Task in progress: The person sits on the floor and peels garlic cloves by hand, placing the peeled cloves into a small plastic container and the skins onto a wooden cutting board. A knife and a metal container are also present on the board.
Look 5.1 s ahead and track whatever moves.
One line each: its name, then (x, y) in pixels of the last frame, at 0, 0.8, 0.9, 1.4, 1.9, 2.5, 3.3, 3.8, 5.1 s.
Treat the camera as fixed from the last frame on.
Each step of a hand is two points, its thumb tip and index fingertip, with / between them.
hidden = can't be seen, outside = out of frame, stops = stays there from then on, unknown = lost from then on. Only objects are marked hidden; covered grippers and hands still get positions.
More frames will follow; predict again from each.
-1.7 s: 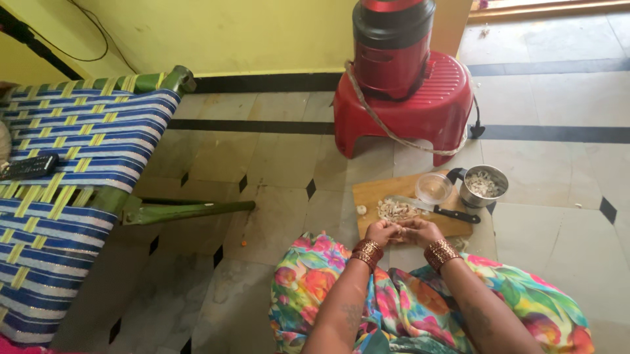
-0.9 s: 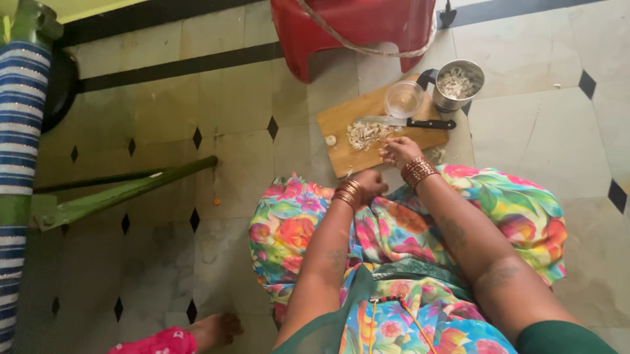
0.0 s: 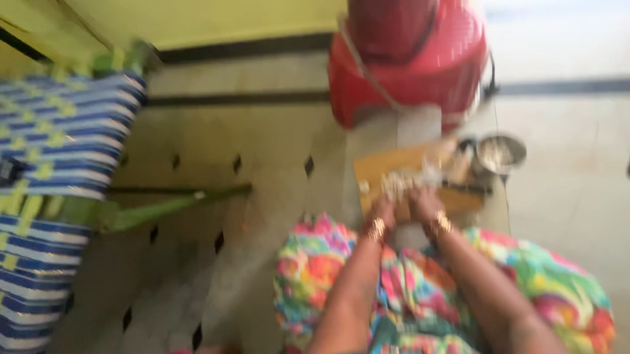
garlic clove: hidden (385, 200) (384, 201) (390, 200) (388, 203) (401, 204) (399, 211) (398, 210) (402, 204)
left hand: (393, 204)/(395, 196) (390, 200)/(391, 197) (391, 199)/(391, 196) (395, 194)/(396, 196) (395, 199)/(398, 199) (400, 201)/(402, 202) (399, 205)/(399, 211) (396, 202)/(395, 207) (399, 201)/(401, 203)
right hand: (413, 195)/(407, 188) (404, 194)/(408, 191) (403, 195)/(406, 189) (402, 203)/(407, 201) (398, 201)/(402, 198) (406, 205)/(402, 200) (396, 211)/(397, 207) (396, 207)/(396, 202) (401, 203)/(402, 201)

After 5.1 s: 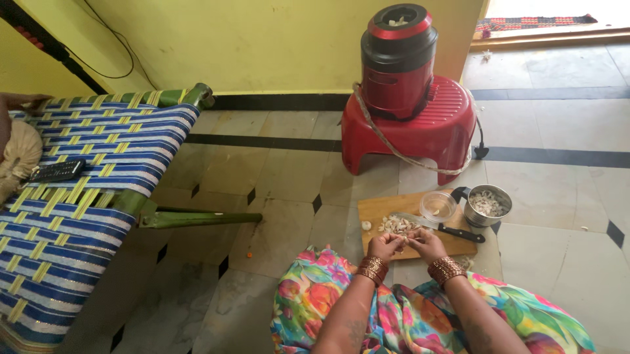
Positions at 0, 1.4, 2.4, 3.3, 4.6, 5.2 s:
garlic clove: (406, 239) (407, 240) (405, 241) (404, 243) (404, 221) (446, 212)
left hand: (403, 235)/(404, 238) (406, 235)/(409, 237) (407, 242)/(405, 245) (404, 239)/(402, 247) (414, 246)/(412, 250) (406, 258)/(402, 255)
right hand: (404, 238)/(406, 236) (405, 233)/(404, 240) (410, 240)/(407, 235) (406, 248)/(406, 243) (412, 223)/(413, 222) (453, 204)/(454, 201)

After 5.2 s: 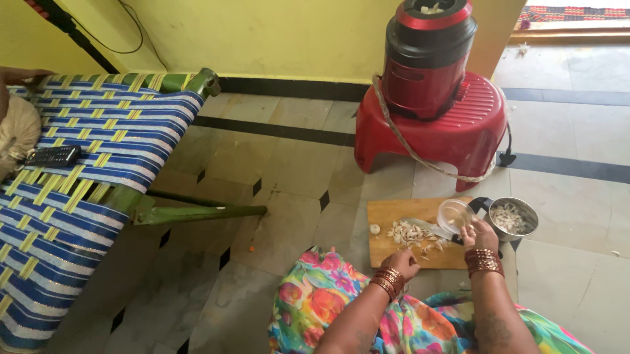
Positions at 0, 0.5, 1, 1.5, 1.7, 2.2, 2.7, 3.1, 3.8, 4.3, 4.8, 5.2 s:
garlic clove: (465, 222) (449, 223) (449, 223) (449, 223) (449, 223) (449, 223) (449, 223) hidden hidden hidden hidden hidden
left hand: (417, 267)/(413, 263) (417, 258)/(408, 250) (417, 263)/(408, 251) (412, 258)/(409, 246) (420, 260)/(414, 245) (420, 256)/(417, 244) (412, 241)/(417, 239) (414, 240)/(412, 239) (409, 240)/(408, 237) (411, 242)/(411, 242) stops
right hand: (474, 215)/(475, 211) (477, 213)/(475, 208) (425, 241)/(424, 239) (417, 253)/(411, 238) (416, 254)/(413, 237) (417, 249)/(416, 235) (408, 239)/(408, 232) (408, 241)/(406, 240) (415, 238)/(421, 241) (414, 246)/(420, 245) (412, 243)/(412, 239) (410, 242)/(406, 237)

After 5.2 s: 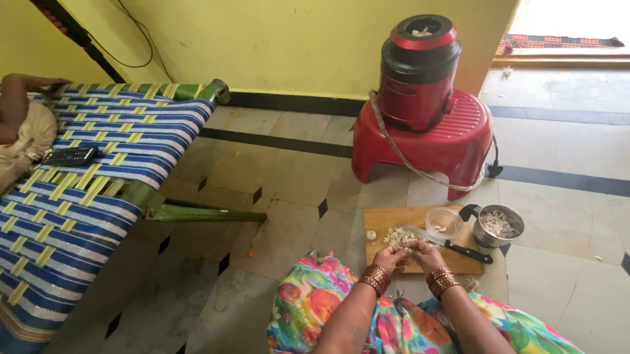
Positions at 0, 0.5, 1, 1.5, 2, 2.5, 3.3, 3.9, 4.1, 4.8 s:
right hand: (403, 247)/(399, 243) (405, 249)/(406, 249) (407, 246)/(406, 248) (407, 246)/(406, 251) (406, 245)/(405, 250) (413, 259)/(419, 261) (411, 255)/(416, 253) (411, 260)/(413, 262) (411, 259)/(413, 263) (411, 254)/(414, 256)

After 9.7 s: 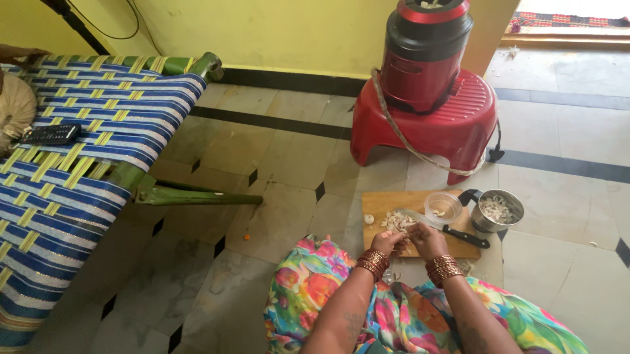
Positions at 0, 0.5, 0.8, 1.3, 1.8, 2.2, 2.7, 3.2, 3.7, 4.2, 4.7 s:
garlic clove: (407, 233) (405, 232) (404, 234) (406, 235) (414, 232) (411, 235) (410, 234) (406, 234) (412, 231) (430, 218) (444, 211)
left hand: (404, 231)/(405, 235) (403, 231)/(401, 234) (403, 231)/(402, 234) (403, 229)/(403, 233) (400, 231)/(402, 234) (411, 238)/(408, 237) (407, 231)/(408, 233) (405, 232)/(406, 235) (406, 240)/(402, 241) (401, 240)/(406, 232) (392, 240)/(398, 234)
right hand: (410, 234)/(411, 229) (407, 235)/(408, 230) (407, 231)/(404, 229) (405, 235)/(401, 233) (421, 225)/(418, 224) (421, 226)/(420, 223) (408, 233)/(408, 230) (404, 235)/(405, 231) (409, 227)/(411, 227) (434, 217)/(431, 215) (467, 204)/(457, 205)

